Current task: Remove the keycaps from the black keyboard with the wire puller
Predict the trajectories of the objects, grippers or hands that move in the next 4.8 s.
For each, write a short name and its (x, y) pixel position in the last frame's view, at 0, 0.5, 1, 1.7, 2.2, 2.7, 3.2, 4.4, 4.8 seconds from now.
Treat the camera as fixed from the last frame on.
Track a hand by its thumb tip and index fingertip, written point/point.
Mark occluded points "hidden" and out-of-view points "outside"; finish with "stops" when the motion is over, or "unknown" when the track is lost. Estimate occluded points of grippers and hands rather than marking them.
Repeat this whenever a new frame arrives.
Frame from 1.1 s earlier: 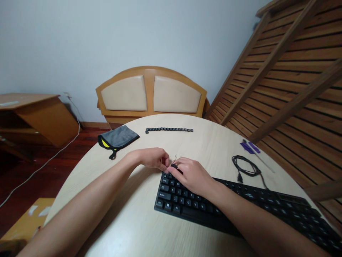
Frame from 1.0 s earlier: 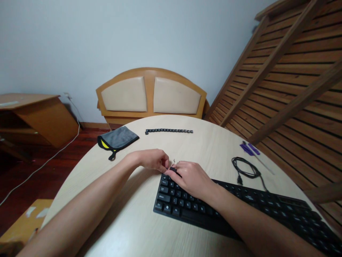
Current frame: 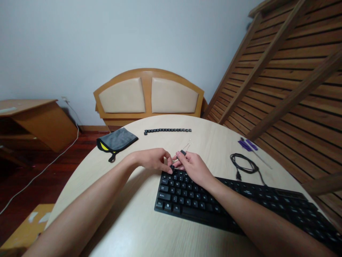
wire keycap puller: (183, 153) (189, 148) (192, 146) (193, 146) (186, 150) (182, 152) stops
black keycap: (173, 168) (177, 159) (178, 158) (180, 152) (156, 138) (150, 133) (149, 134) (149, 134) hidden
left hand: (173, 173)/(169, 169) (177, 163)/(178, 157) (179, 161)/(183, 158) (181, 156)/(182, 152) (156, 139)/(157, 138) (151, 134)/(151, 132) (150, 134)/(150, 133) (148, 135)/(149, 132) (146, 134)/(148, 132)
right hand: (176, 152)/(171, 160) (181, 144)/(176, 151) (184, 143)/(179, 149) (187, 143)/(182, 147) (180, 148)/(176, 153) (177, 151)/(173, 156) stops

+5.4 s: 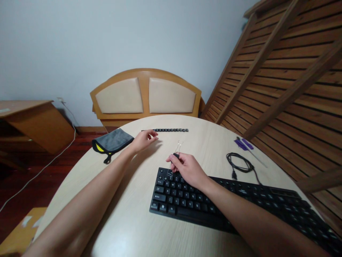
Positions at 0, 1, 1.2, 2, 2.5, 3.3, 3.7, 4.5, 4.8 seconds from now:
wire keycap puller: (176, 156) (172, 166) (172, 165) (178, 155) (187, 147) (189, 144) (187, 145) (190, 144) (187, 145)
black keycap: hidden hidden hidden (171, 174) (172, 160) (174, 154) (174, 157) (176, 155) (166, 132)
left hand: (157, 138)/(158, 137) (163, 175)/(164, 173) (163, 175)/(165, 172) (165, 178)/(165, 173) (174, 168)/(173, 162) (176, 158)/(180, 153) (176, 160)/(181, 157) (179, 159)/(181, 157) (167, 136)/(167, 133)
right hand: (170, 155)/(167, 162) (166, 168)/(166, 177) (167, 167)/(171, 176) (171, 155)/(171, 169) (179, 144)/(174, 154) (181, 143)/(178, 147) (181, 144)/(176, 151) stops

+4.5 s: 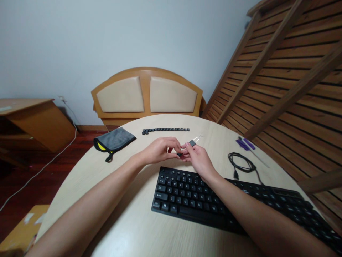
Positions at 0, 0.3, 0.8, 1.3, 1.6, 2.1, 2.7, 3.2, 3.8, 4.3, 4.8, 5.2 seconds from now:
wire keycap puller: (192, 143) (189, 144) (185, 147) (185, 148) (184, 148) (184, 148) (183, 153) (184, 159) (186, 161) (189, 160) stops
black keycap: (179, 154) (168, 131) (150, 132) stops
left hand: (182, 158)/(183, 156) (169, 135)/(169, 132) (151, 133)/(152, 132) (150, 133)/(151, 131) (150, 133)/(151, 132) (150, 133)/(152, 131) (174, 172)/(173, 169) (169, 172)/(171, 172) stops
right hand: (184, 142)/(180, 148) (182, 142)/(178, 150) (177, 145)/(175, 153) (176, 146)/(174, 154) (176, 146)/(174, 155) (176, 146)/(174, 155) (175, 152)/(175, 160) (178, 162)/(179, 171) (180, 162)/(178, 169) (184, 160)/(180, 165) stops

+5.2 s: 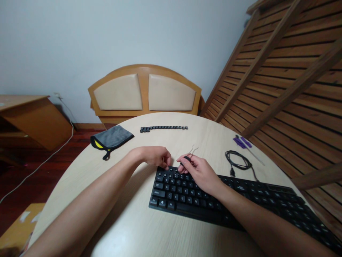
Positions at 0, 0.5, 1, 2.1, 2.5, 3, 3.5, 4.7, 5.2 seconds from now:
wire keycap puller: (187, 158) (188, 159) (184, 162) (182, 164) (188, 157) (196, 149) (197, 149) (193, 151) (193, 151)
black keycap: (177, 176) (177, 176) (177, 176) (177, 176) (178, 172) (183, 162) (185, 161) (152, 130) (151, 130)
left hand: (167, 169)/(168, 169) (165, 169)/(168, 169) (166, 173)/(168, 169) (172, 180)/(173, 172) (177, 178)/(173, 173) (183, 166)/(185, 158) (184, 165)/(188, 163) (152, 131)/(153, 130) (151, 131)/(152, 129)
right hand: (181, 158)/(177, 164) (182, 159)/(178, 163) (178, 164)/(176, 173) (176, 168)/(179, 177) (181, 159)/(177, 167) (190, 148)/(185, 156) (191, 146)/(185, 155) (186, 148)/(182, 158) (186, 149)/(182, 159)

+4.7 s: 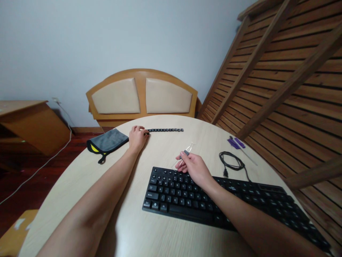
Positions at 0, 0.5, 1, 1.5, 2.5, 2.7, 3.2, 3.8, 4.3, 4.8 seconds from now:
wire keycap puller: (186, 153) (186, 153) (184, 156) (182, 161) (182, 166) (183, 163) (190, 157) (192, 153) (189, 151) (190, 150)
black keycap: hidden hidden hidden (176, 179) (176, 179) (176, 178) (175, 171) (178, 163) (175, 160) (178, 160)
left hand: (148, 134)/(149, 133) (147, 134)/(148, 132) (152, 135)/(153, 132) (170, 175)/(171, 172) (169, 177)/(170, 173) (168, 176)/(170, 173) (173, 179)/(174, 171) (178, 169)/(179, 162) (176, 163)/(181, 162) (178, 163)/(183, 161)
right hand: (179, 150)/(176, 160) (179, 151)/(176, 161) (177, 155)/(175, 159) (176, 160)/(174, 168) (176, 168)/(179, 177) (177, 166)/(178, 176) (182, 156)/(179, 162) (186, 151)/(181, 158) (182, 148)/(179, 156) (185, 148)/(181, 154)

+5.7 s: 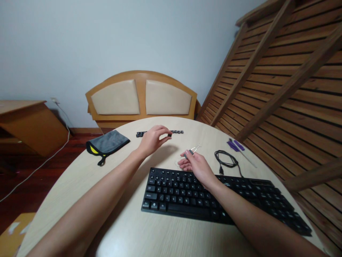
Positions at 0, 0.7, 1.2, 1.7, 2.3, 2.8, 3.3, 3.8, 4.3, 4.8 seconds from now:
wire keycap puller: (191, 152) (191, 153) (190, 153) (190, 154) (187, 155) (185, 159) (183, 162) (180, 167) (185, 163) (194, 153)
black keycap: (169, 135) (151, 134) stops
black keycap: hidden hidden hidden hidden hidden (178, 178) (178, 178) (178, 178) (178, 178) (181, 169)
left hand: (171, 137)/(172, 135) (152, 135)/(153, 134) (152, 135)/(152, 134) (151, 135)/(151, 134) (169, 147)/(169, 147) (173, 171)/(173, 171) (173, 171)/(172, 171) (172, 170)/(172, 171) (173, 171)/(172, 171) (180, 176)/(176, 174)
right hand: (185, 150)/(181, 156) (185, 151)/(181, 157) (184, 150)/(181, 158) (183, 150)/(180, 158) (182, 154)/(178, 159) (179, 160)/(178, 169) (179, 162)/(177, 173) (174, 170)/(176, 179) (179, 165)/(178, 174) (187, 151)/(182, 158)

